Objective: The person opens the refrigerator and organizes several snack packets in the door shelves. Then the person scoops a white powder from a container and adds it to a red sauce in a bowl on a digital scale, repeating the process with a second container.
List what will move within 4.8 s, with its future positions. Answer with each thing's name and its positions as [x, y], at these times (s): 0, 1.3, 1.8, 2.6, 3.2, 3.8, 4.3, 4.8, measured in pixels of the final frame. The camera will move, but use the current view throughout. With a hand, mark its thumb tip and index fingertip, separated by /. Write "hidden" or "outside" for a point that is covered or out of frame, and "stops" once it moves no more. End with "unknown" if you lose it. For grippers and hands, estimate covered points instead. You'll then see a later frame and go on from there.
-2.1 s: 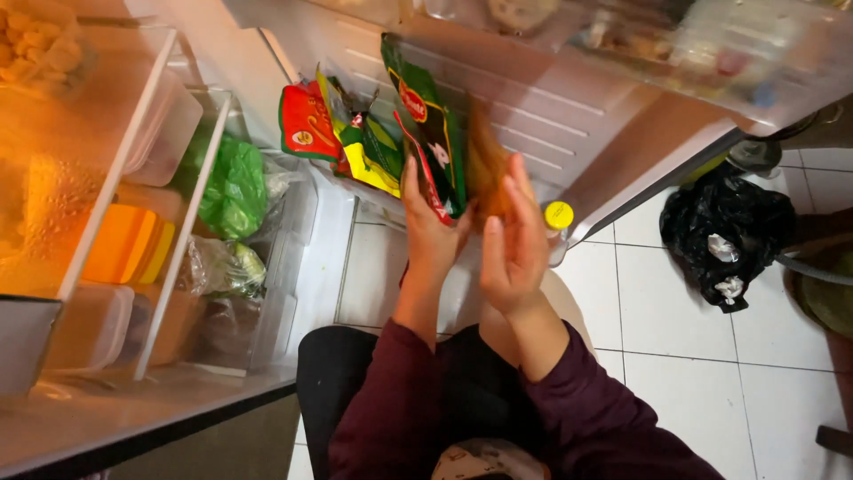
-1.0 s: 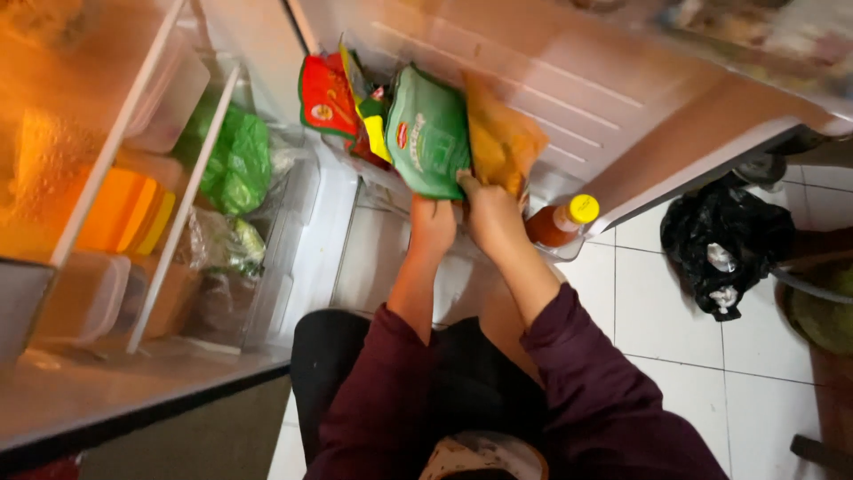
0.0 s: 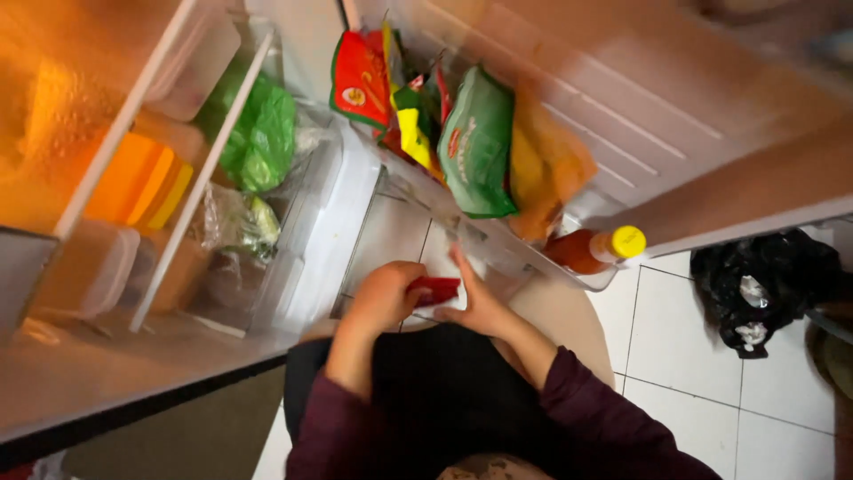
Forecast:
red Sasa sambal pouch: [435, 291] [692, 175] [668, 176] [560, 178] [568, 156] [598, 173] [610, 167] [592, 179]
yellow-orange packet: [546, 167] [524, 127] [496, 136] [515, 134] [519, 141] stops
left hand: [423, 292]/[428, 278] [529, 173]/[512, 131] [476, 163]/[479, 153] [522, 189]/[517, 178] [562, 181]/[571, 133] [571, 159]/[601, 117] [595, 172]/[628, 133] [582, 158]/[609, 123]
right hand: [439, 312]/[453, 248] [712, 176]/[723, 155] [685, 187]/[705, 172] [568, 187]/[568, 155] [522, 208]/[553, 177] [529, 272]/[546, 230] [539, 222]/[539, 221] [541, 235]/[547, 241]

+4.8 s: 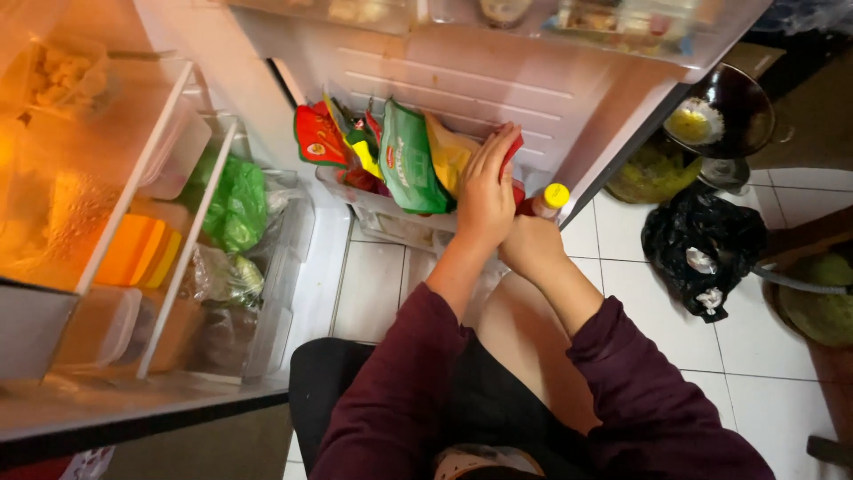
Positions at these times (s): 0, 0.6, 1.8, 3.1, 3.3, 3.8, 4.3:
red Sasa sambal pouch: [512, 167] [516, 172] [499, 152] hidden hidden hidden hidden
refrigerator door: [486, 69] [486, 69] [486, 69] outside outside [24, 24] [24, 24]
left hand: [507, 158]/[520, 127] [512, 162]/[516, 132] [243, 191]/[356, 150] unknown
right hand: [503, 236]/[510, 241] [511, 230]/[514, 237] [418, 326]/[391, 287] unknown

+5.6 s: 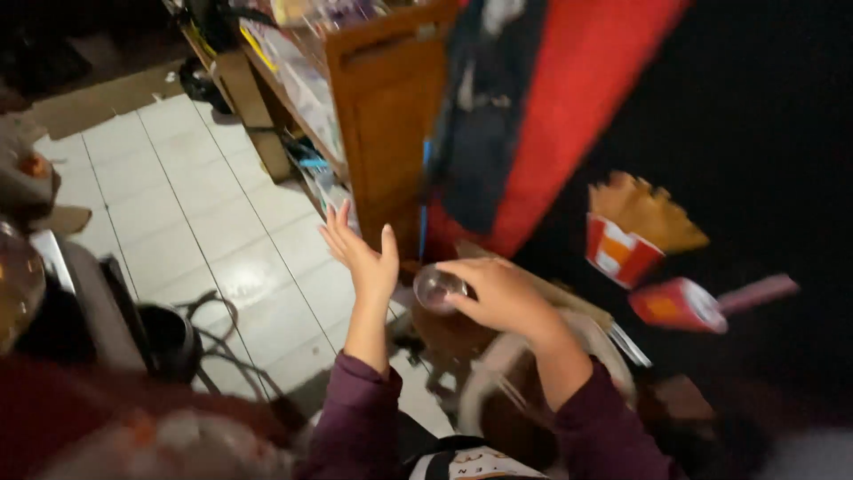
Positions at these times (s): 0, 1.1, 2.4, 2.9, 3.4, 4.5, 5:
left hand: [388, 232]/[348, 206] outside outside outside outside outside outside
right hand: [446, 297]/[437, 271] outside outside outside outside outside outside

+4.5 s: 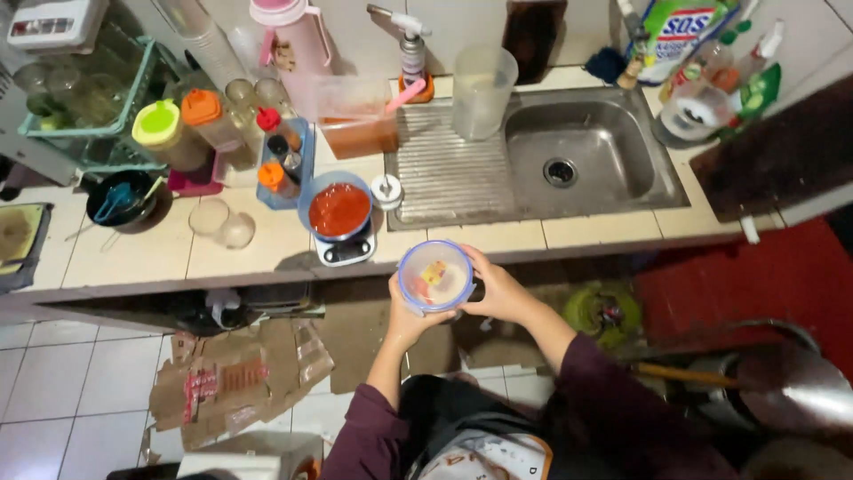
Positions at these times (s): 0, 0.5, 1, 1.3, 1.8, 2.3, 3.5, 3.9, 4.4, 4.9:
clear container of white powder: [437, 283] [421, 228] [421, 237] [420, 236] [417, 243] [417, 245] [422, 241] [385, 303] [314, 343] [284, 329]
round blue-rimmed lid: [435, 276] [422, 224] [422, 233] [420, 233] [417, 237] [398, 212] [453, 192] stops
left hand: [453, 323]/[404, 279] [438, 262]/[396, 222] [415, 250]/[394, 249] [413, 249]/[392, 249] [432, 279]/[387, 249] [439, 270]/[387, 249] [394, 261]/[396, 264] [354, 317]/[375, 297] [258, 364]/[295, 333] [222, 344]/[261, 302]
right hand: [456, 318]/[457, 249] [443, 250]/[445, 197] [448, 234]/[449, 227] [443, 233]/[445, 223] [422, 212]/[431, 210] [417, 192]/[415, 198] [442, 223]/[445, 224] [401, 256]/[400, 260] [382, 275]/[366, 254] [384, 258]/[373, 250]

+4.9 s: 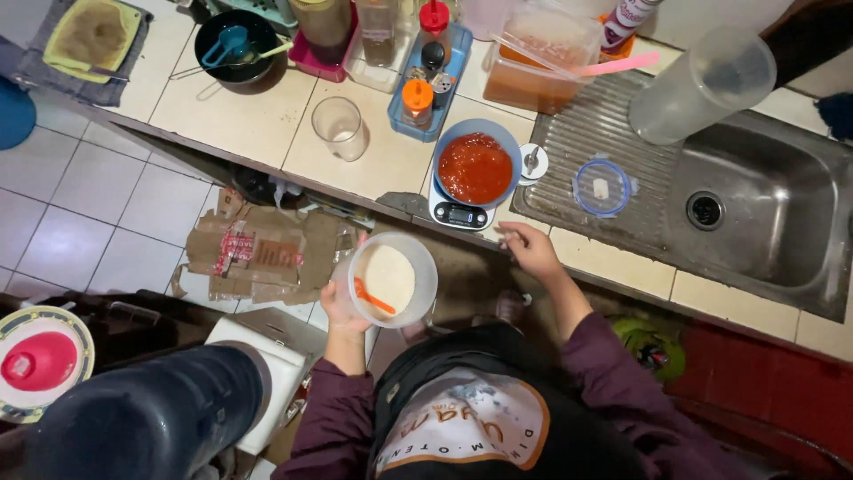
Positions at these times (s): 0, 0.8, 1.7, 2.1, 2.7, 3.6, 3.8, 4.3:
clear container of white powder: [388, 280] [386, 292] [402, 280] [403, 279] [405, 257] [418, 218] [413, 219] [439, 198]
small orange spoon: [372, 297] [377, 303] hidden hidden [428, 259] [504, 156] [502, 159] [458, 192]
left hand: [327, 277]/[368, 236] [335, 276]/[367, 237] [355, 271]/[386, 237] [359, 269]/[384, 239] [366, 256]/[384, 214] [369, 226]/[383, 198] [362, 229]/[377, 204] [403, 204]/[403, 167]
right hand: [506, 237]/[497, 222] [390, 306]/[400, 303] [401, 297]/[406, 298] [408, 295]/[413, 296] [429, 264]/[438, 262] [509, 165]/[508, 156] [508, 173]/[508, 172] [464, 208]/[464, 201]

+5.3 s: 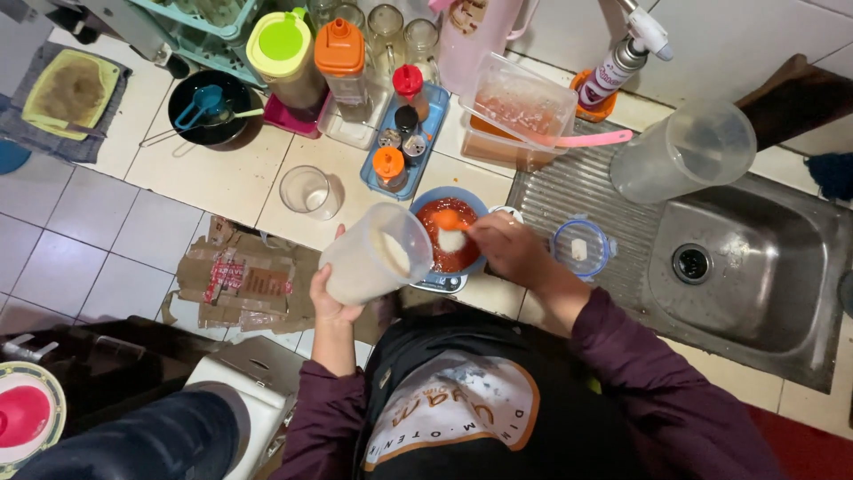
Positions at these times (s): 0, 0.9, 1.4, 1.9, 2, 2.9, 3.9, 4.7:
clear container of white powder: [376, 253] [384, 250] [380, 252] [405, 247] [404, 243] [390, 244] [366, 251] [414, 241]
small orange spoon: [456, 223] [446, 230] [448, 222] [424, 254] [422, 255] [421, 226] [463, 208] [428, 245]
left hand: [321, 252]/[347, 227] [332, 255]/[351, 226] [330, 265]/[342, 228] [363, 253]/[372, 208] [363, 252]/[372, 208] [346, 254]/[354, 214] [321, 268]/[326, 228] [373, 245]/[377, 203]
right hand: [470, 240]/[467, 234] [459, 234]/[458, 225] [462, 235]/[463, 236] [430, 263]/[427, 256] [429, 256]/[429, 253] [438, 238]/[433, 231] [471, 218]/[476, 212] [438, 256]/[439, 253]

